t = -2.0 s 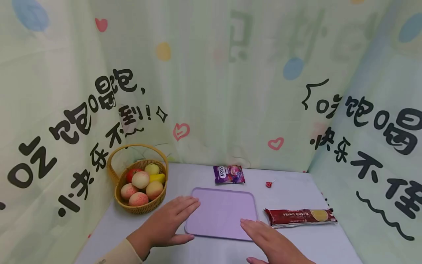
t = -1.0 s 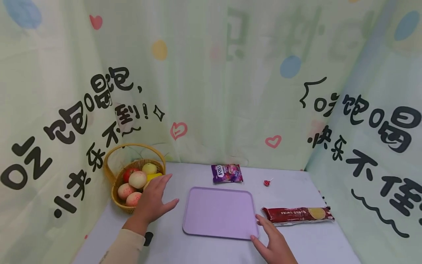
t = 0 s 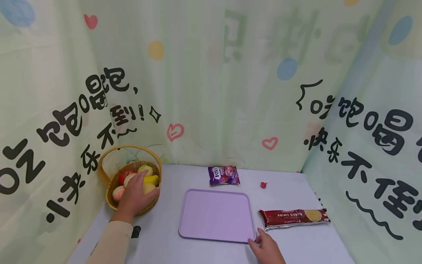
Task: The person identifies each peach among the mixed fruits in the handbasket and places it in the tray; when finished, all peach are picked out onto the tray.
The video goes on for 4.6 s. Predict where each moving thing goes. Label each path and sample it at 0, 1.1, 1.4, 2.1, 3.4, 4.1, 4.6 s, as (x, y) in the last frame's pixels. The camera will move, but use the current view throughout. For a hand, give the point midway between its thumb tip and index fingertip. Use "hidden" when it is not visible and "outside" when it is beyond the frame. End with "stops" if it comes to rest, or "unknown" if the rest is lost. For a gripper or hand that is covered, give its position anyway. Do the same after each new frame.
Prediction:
pale pink peach: (129, 180) (137, 179) (138, 178) (137, 179) (142, 178) (155, 182) (163, 183)
left hand: (161, 178) (149, 174) (149, 175) (147, 179) (152, 176) (165, 181) (174, 182)

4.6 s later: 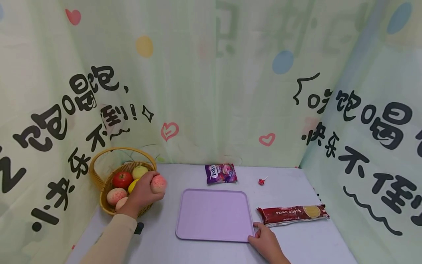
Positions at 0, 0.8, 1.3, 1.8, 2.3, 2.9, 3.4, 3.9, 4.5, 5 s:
pale pink peach: (158, 185) (175, 187) (184, 191) (189, 194) stops
left hand: (169, 183) (184, 185) (193, 188) (198, 191) (200, 192) (200, 192) (197, 192) (189, 193) (177, 186) (162, 182)

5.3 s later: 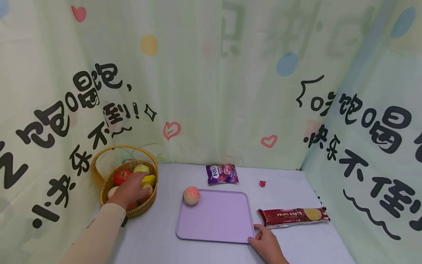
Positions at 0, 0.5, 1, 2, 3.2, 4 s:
yellow-orange peach: (146, 192) (145, 191) (145, 191) (144, 190) (143, 186) (150, 182)
left hand: (157, 180) (155, 186) (155, 189) (152, 187) (154, 183) (160, 181)

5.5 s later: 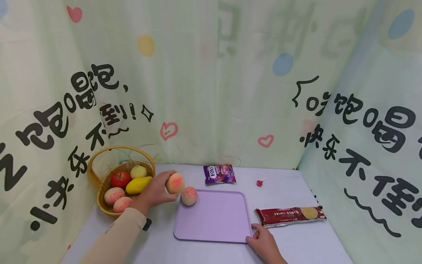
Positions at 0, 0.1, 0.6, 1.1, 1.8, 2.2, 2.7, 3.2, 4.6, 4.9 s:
yellow-orange peach: (175, 183) (177, 183) (187, 184) (197, 187) (206, 193) (211, 195) (215, 198) stops
left hand: (184, 183) (186, 182) (196, 183) (205, 186) (213, 192) (218, 194) (222, 195) (221, 196) (213, 207) (206, 210)

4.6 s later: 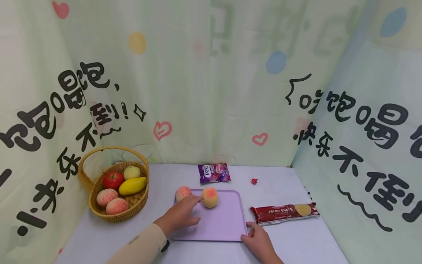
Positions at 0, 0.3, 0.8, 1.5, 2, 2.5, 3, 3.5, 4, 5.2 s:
deep pink peach: (117, 207) (117, 207) (117, 207) (117, 207) (117, 207) (117, 207) (117, 207) (119, 205) (121, 205) (124, 192)
left hand: (208, 206) (201, 210) (186, 205) (164, 190) (151, 188) (139, 191) (134, 195) (131, 200) (132, 203) (137, 189)

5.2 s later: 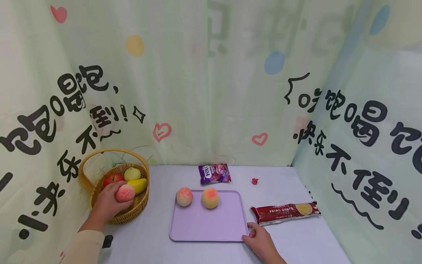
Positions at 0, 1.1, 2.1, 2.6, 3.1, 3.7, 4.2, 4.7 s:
deep pink peach: (125, 194) (138, 193) (163, 206) (173, 212) (178, 218) (179, 223) stops
left hand: (137, 190) (150, 190) (175, 202) (184, 209) (188, 214) (190, 220) (189, 223) (188, 219)

